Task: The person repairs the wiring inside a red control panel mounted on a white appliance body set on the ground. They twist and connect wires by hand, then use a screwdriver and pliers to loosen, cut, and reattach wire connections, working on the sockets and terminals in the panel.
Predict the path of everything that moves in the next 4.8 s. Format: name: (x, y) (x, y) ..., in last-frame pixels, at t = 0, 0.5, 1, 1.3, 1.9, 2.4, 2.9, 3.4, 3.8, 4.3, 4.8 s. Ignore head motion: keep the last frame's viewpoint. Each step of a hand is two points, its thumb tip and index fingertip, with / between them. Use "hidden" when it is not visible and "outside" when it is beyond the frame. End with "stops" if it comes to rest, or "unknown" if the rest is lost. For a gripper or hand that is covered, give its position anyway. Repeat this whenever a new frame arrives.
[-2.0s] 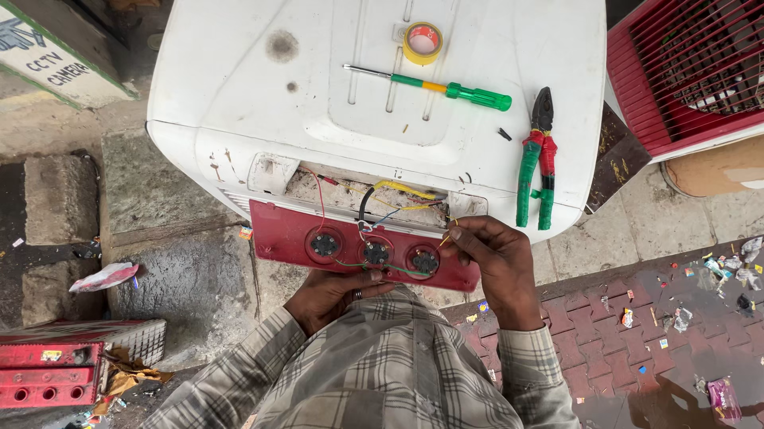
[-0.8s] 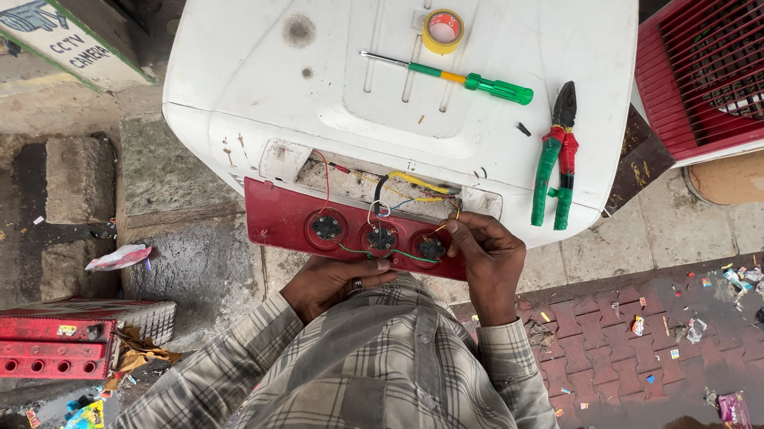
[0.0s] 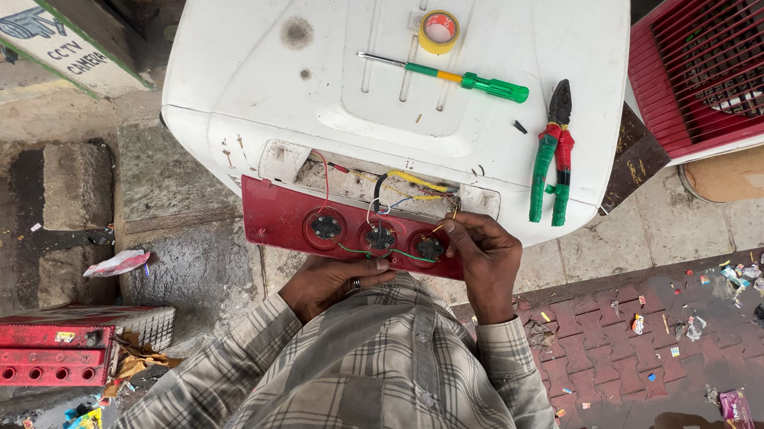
thin yellow wire: (451, 216) (455, 219) (444, 230) (443, 221) (443, 214) (442, 229) (442, 225) (453, 229) stops
right hand: (449, 228)/(451, 218) (456, 239)/(486, 216) (425, 240)/(425, 232) (425, 244)/(426, 238) (420, 248)/(434, 246) (451, 238)/(454, 238) (479, 238)/(482, 241) (455, 232)/(449, 236) (458, 231)/(452, 231) stops

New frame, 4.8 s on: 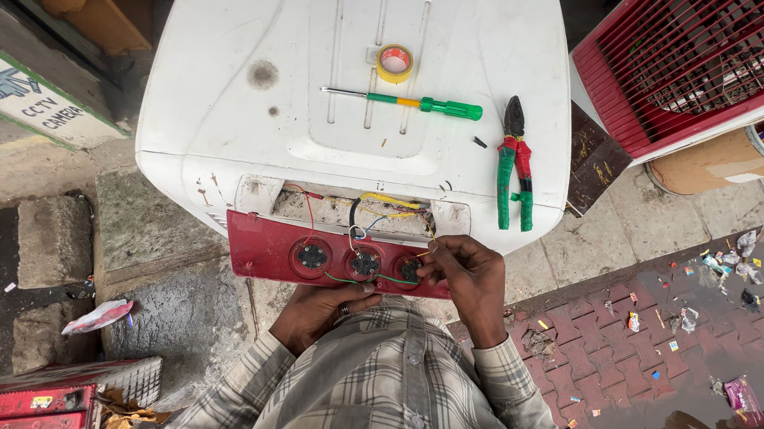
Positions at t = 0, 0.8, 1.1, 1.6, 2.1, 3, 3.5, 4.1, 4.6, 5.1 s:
red control panel: (340, 255) (341, 252) (341, 248) (347, 245) (347, 241) (346, 223) (340, 224) (341, 225) (331, 223) (332, 222)
thin yellow wire: (430, 247) (428, 246) (429, 244) (430, 243) (429, 237) (426, 236) (425, 234) (423, 231) (418, 221) (417, 220)
left hand: (364, 288)/(369, 274) (367, 283)/(368, 265) (366, 280)/(369, 265) (366, 283)/(370, 267) (294, 312)/(266, 324) (398, 241)/(392, 239) (401, 241)/(396, 239) (409, 231)/(403, 232) (400, 236)/(395, 231) (403, 237)/(397, 232)
right hand: (436, 246)/(432, 246) (426, 255)/(424, 253) (420, 261)/(423, 249) (419, 262)/(416, 254) (419, 254)/(417, 245) (422, 251)/(418, 239) (414, 254)/(415, 243) (412, 252)/(416, 240) (408, 240)/(415, 231) (419, 244)/(417, 231)

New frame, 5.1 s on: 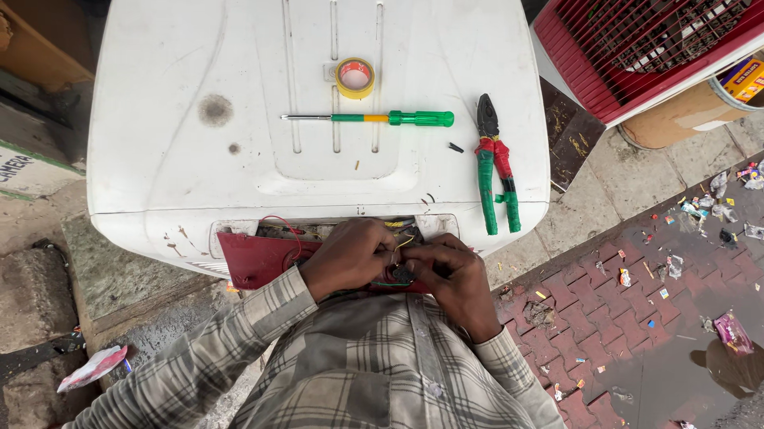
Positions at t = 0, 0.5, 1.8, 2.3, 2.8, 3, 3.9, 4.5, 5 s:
right hand: (411, 267)/(407, 253) (402, 272)/(401, 258) (400, 274)/(402, 263) (409, 280)/(400, 264) (401, 256)/(398, 251) (408, 264)/(406, 259) (408, 252)/(402, 249) (400, 270)/(403, 261) (403, 274)/(395, 262)

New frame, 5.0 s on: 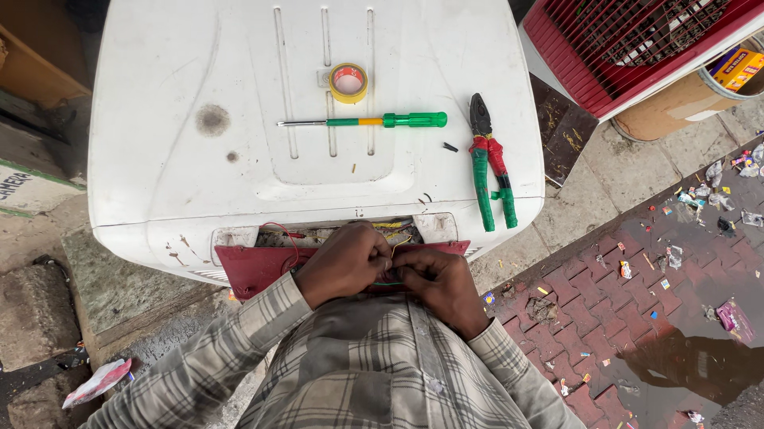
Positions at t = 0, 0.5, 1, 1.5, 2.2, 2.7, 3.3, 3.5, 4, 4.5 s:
right hand: (404, 274)/(395, 263) (401, 267)/(401, 250) (399, 262)/(399, 257) (404, 260)/(401, 255) (406, 257)/(399, 250) (403, 266)/(402, 253) (400, 275)/(398, 260) (402, 287)/(394, 268) (422, 258)/(409, 246) (398, 252)/(397, 246)

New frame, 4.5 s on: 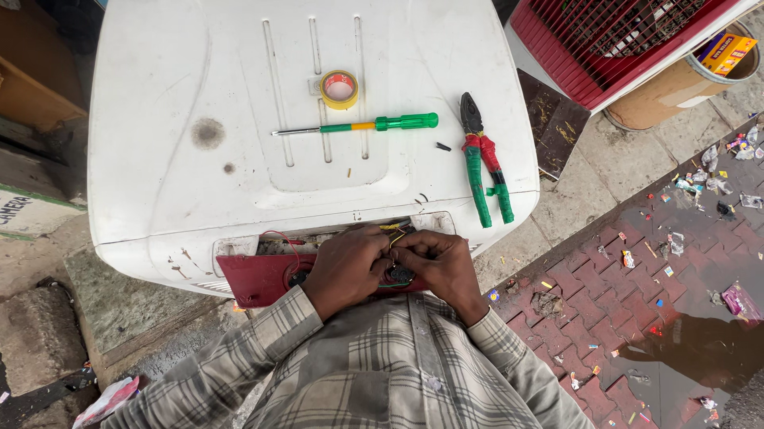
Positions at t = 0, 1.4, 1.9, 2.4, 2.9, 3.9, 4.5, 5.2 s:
right hand: (398, 254)/(397, 248) (398, 253)/(399, 252) (423, 245)/(416, 244) (443, 250)/(436, 248) stops

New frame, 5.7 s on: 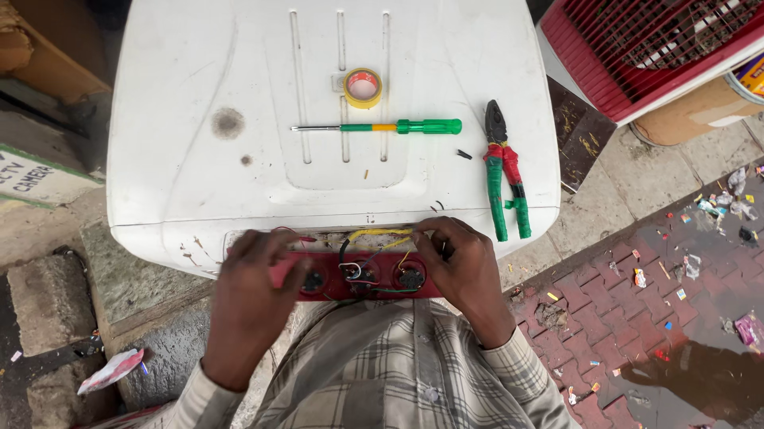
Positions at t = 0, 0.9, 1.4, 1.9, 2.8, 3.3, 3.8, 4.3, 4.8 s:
red control panel: (344, 274) (343, 305) (356, 316) (347, 307) (346, 297) (346, 298) (353, 302) (350, 301) (351, 287)
left hand: (303, 263)/(293, 242) (254, 304)/(270, 307) (272, 333)/(287, 334) (271, 318)/(279, 326) (246, 302)/(254, 307) (240, 301)/(249, 300) (245, 307)/(252, 304) (245, 310)/(252, 305) (259, 297)/(263, 292)
right hand: (421, 242)/(422, 231) (418, 263)/(424, 253) (419, 277)/(439, 258) (419, 273)/(437, 261) (434, 300)/(455, 275) (437, 320)/(455, 285) (445, 325)/(465, 291) (440, 321)/(461, 289) (441, 307)/(461, 279)

